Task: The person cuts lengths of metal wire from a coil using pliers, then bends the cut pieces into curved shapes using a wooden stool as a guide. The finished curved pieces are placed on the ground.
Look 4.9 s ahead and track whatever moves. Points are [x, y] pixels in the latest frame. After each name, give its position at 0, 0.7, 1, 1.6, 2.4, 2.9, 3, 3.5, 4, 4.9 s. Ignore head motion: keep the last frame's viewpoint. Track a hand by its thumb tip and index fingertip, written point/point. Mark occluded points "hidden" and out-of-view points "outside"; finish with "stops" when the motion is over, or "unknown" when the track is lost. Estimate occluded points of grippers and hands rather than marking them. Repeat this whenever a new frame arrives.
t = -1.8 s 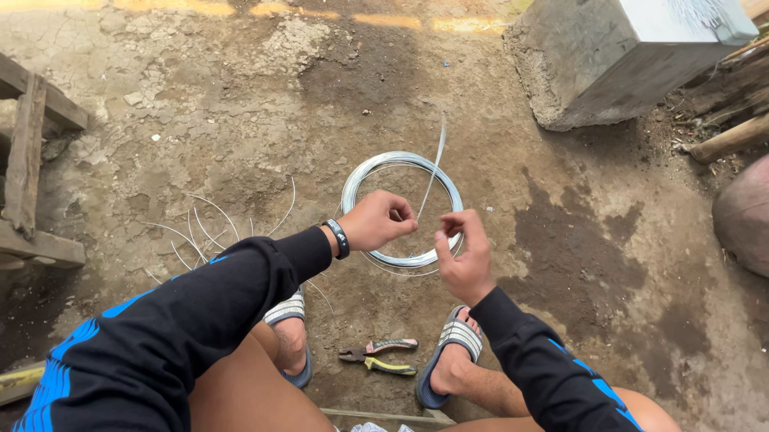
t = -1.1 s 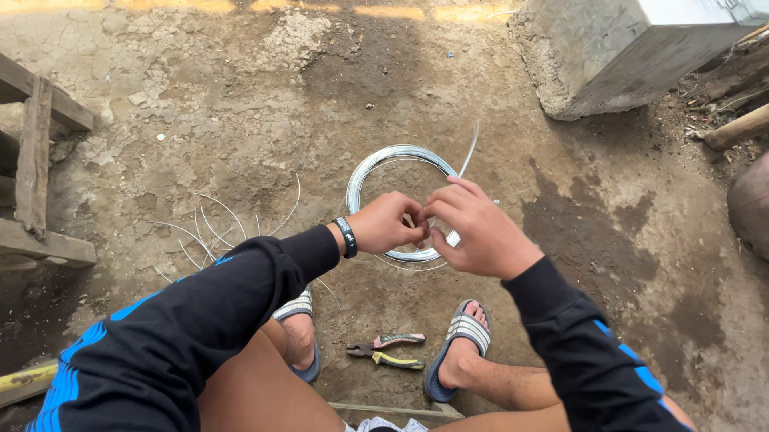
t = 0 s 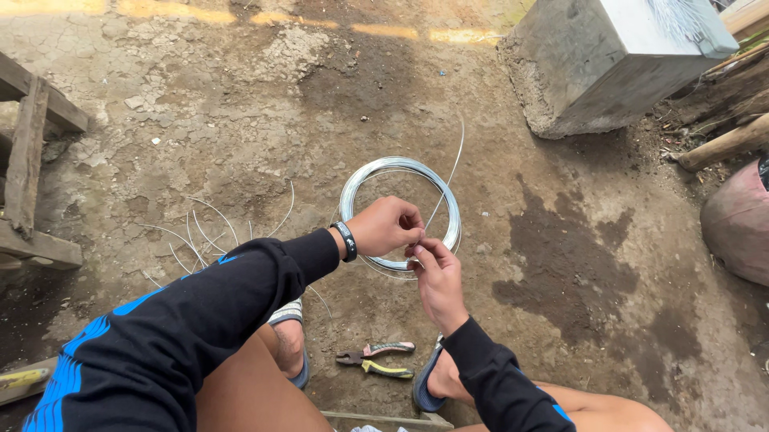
coil of silver wire: [400, 215] [400, 215] [400, 215] [400, 215] [400, 215] [415, 212] [416, 212] [439, 201] stops
pliers with yellow and pink handles: [374, 359] [374, 359] [374, 359] [374, 359] [374, 359] [374, 359] [374, 359] [374, 359] [379, 361] [396, 308]
bunch of curved wire lengths: [442, 196] [427, 187] [436, 189] [422, 170] [399, 165] [382, 148] [381, 149] [353, 142] [387, 237] [383, 249]
left hand: [422, 234]/[416, 233] [424, 227]/[419, 231] [427, 226]/[421, 225] [406, 238]/[411, 232] [407, 228]/[412, 224] [403, 213]/[411, 206] [398, 213]/[404, 205] [400, 199]/[394, 202] [390, 237]/[384, 241] [392, 248]/[387, 254]
right hand: [420, 249]/[415, 243] [425, 241]/[418, 235] [425, 239]/[419, 232] [410, 240]/[407, 232] [404, 247]/[403, 239] [396, 281]/[398, 262] [403, 276]/[399, 262] [458, 256]/[457, 253] [389, 397]/[379, 358] [389, 329]/[381, 310]

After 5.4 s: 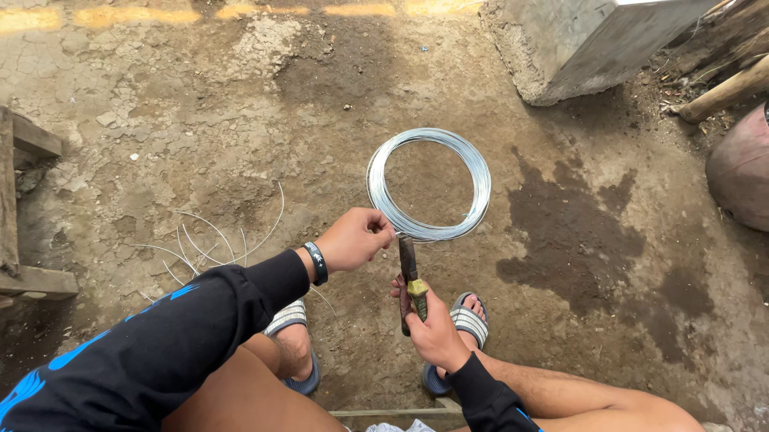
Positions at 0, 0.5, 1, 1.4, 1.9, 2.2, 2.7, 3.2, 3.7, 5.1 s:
bunch of curved wire lengths: [384, 236] [386, 241] [386, 243] [386, 244] [386, 244] [386, 244] [384, 245] [384, 248] [386, 250] [366, 232]
left hand: [394, 233]/[389, 242] [398, 241]/[393, 247] [399, 242]/[393, 249] [396, 243]/[390, 249] [396, 242]/[392, 250] [394, 242]/[391, 249] [392, 246]/[388, 250] [391, 250]/[389, 252] [394, 252]/[389, 253] [368, 231]/[365, 230]
right hand: [411, 312]/[398, 281] [410, 302]/[398, 272] [411, 302]/[397, 274] [409, 302]/[396, 275] [408, 303]/[395, 278] [408, 303]/[394, 275] [407, 301]/[395, 279] [405, 304]/[395, 289] [392, 294]/[395, 294] [407, 294]/[410, 297]

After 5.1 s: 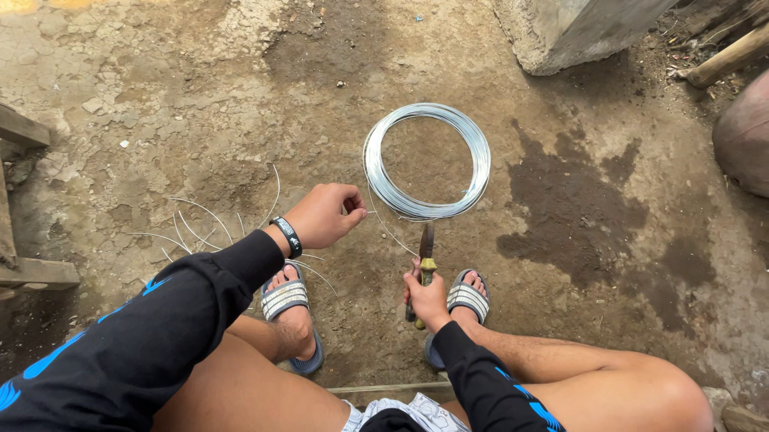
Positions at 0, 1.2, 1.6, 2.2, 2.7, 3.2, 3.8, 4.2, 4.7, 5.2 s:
pliers with yellow and pink handles: [424, 268] [456, 254] [400, 298] [385, 320] stops
bunch of curved wire lengths: [361, 214] [361, 217] [362, 216] [372, 213] [370, 213] [369, 211] [369, 213] [330, 189] [311, 190] [307, 183]
curved wire piece: hidden hidden hidden [382, 214] [381, 211] [382, 210] [385, 215] [405, 218] [512, 224] [545, 292]
left hand: [363, 213]/[359, 212] [364, 217]/[358, 217] [364, 216]/[358, 215] [379, 212]/[375, 214] [377, 212]/[374, 214] [379, 209]/[374, 211] [378, 211]/[374, 214] [331, 188]/[328, 185] [314, 191]/[308, 190] [309, 186]/[304, 186]
right hand: [406, 274]/[409, 278] [444, 259]/[444, 240] [398, 311]/[403, 306] [394, 221]/[386, 218] [387, 212]/[385, 210] [388, 213]/[386, 209] [393, 212]/[394, 213] [422, 210]/[423, 211] [470, 239]/[474, 234] [474, 271]/[486, 264]

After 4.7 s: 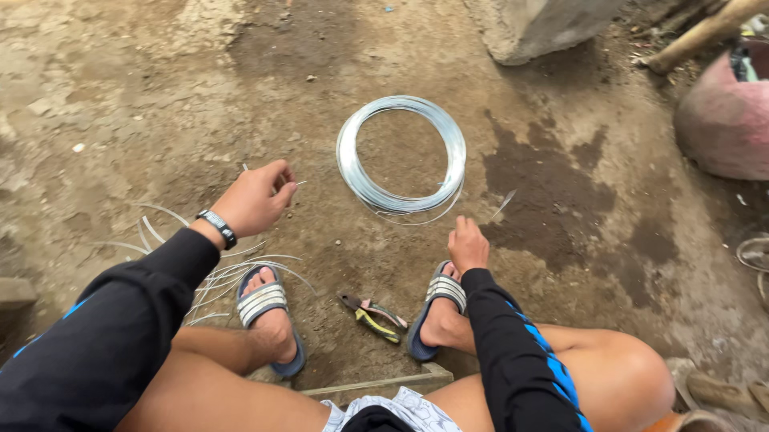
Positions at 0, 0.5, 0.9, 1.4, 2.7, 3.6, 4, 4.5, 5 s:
bunch of curved wire lengths: [292, 186] [287, 179] [300, 171] [162, 172] outside outside outside outside outside
curved wire piece: [495, 214] [527, 278] [434, 267] [196, 239] hidden hidden hidden hidden hidden
left hand: [295, 187]/[289, 186] [289, 182]/[284, 182] [298, 173]/[295, 170] [155, 156]/[171, 161] outside outside outside outside outside
right hand: [454, 230]/[458, 225] [458, 261]/[470, 253] [436, 232]/[446, 222] [179, 257]/[173, 257] [156, 351]/[147, 347] [136, 345]/[124, 343] [82, 315]/[87, 316] outside [109, 336]/[109, 328]

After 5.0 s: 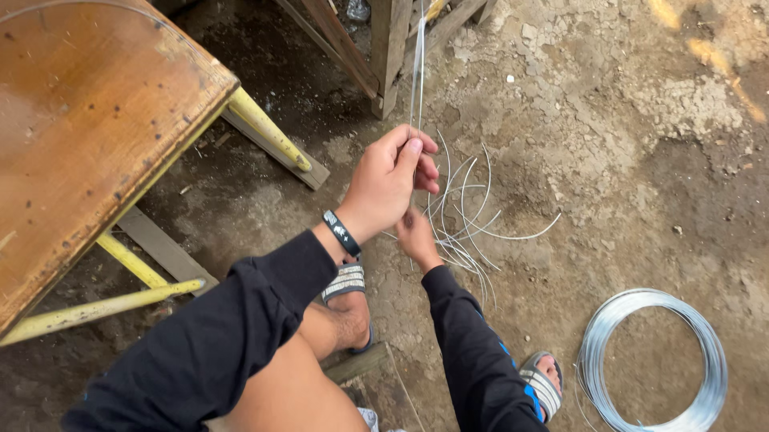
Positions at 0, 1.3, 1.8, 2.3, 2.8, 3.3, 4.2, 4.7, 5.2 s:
bunch of curved wire lengths: [416, 120] [442, 125] [480, 155] [456, 141] [460, 137] [467, 139] [520, 195] [523, 205] [497, 173]
left hand: [418, 140]/[432, 152] [445, 142]/[461, 142] [487, 166]/[486, 183] [461, 148]/[465, 167] [462, 146]/[467, 166] [468, 151]/[472, 169] [521, 205]/[527, 219] [521, 203]/[533, 223] [494, 184]/[499, 207]
right hand: [395, 216]/[399, 210] [403, 235]/[402, 233] [487, 221]/[488, 206] [479, 237]/[497, 225] [472, 283]/[482, 272] [473, 278]/[478, 276] [556, 266]/[557, 270] [515, 266]/[517, 266] [508, 247]/[502, 246]

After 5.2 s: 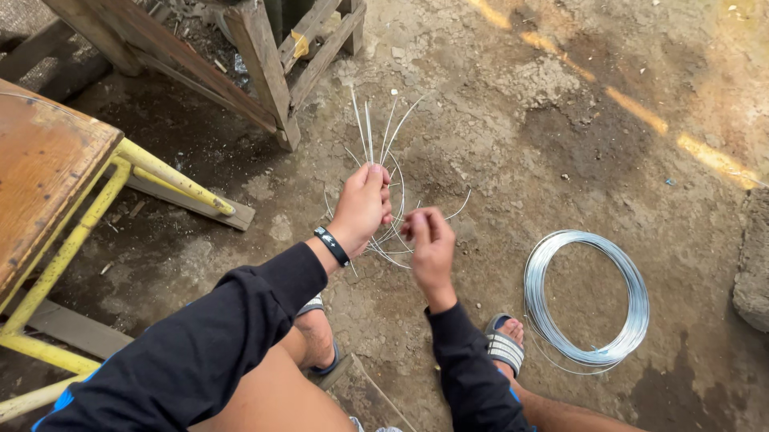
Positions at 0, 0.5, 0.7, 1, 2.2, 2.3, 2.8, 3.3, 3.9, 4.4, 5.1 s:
bunch of curved wire lengths: [375, 158] [350, 156] [347, 158] [352, 151] [367, 172] [365, 172] [363, 158] [363, 160] [386, 162] [385, 165] [370, 183]
curved wire piece: [449, 217] [434, 219] [431, 218] [436, 223] [395, 158] [389, 152] hidden hidden hidden hidden hidden
few curved wire pieces: hidden hidden hidden hidden hidden hidden [397, 222] [408, 218] [431, 193] [440, 189] hidden
left hand: [376, 168]/[387, 185] [350, 162]/[362, 180] [348, 165]/[363, 184] [354, 159]/[368, 176] [367, 178]/[377, 193] [363, 176]/[373, 192] [361, 167]/[371, 181] [363, 167]/[373, 181] [383, 169]/[392, 184] [384, 174]/[391, 187] [368, 188]/[379, 201]
right hand: [411, 218]/[407, 219] [422, 239]/[422, 221] [420, 230]/[419, 220] [417, 232]/[415, 225] [415, 178]/[412, 182] [428, 184]/[424, 190] [376, 236]/[387, 244] [391, 229]/[396, 238] [426, 212]/[432, 218] [428, 215]/[432, 223] [416, 190]/[417, 210]

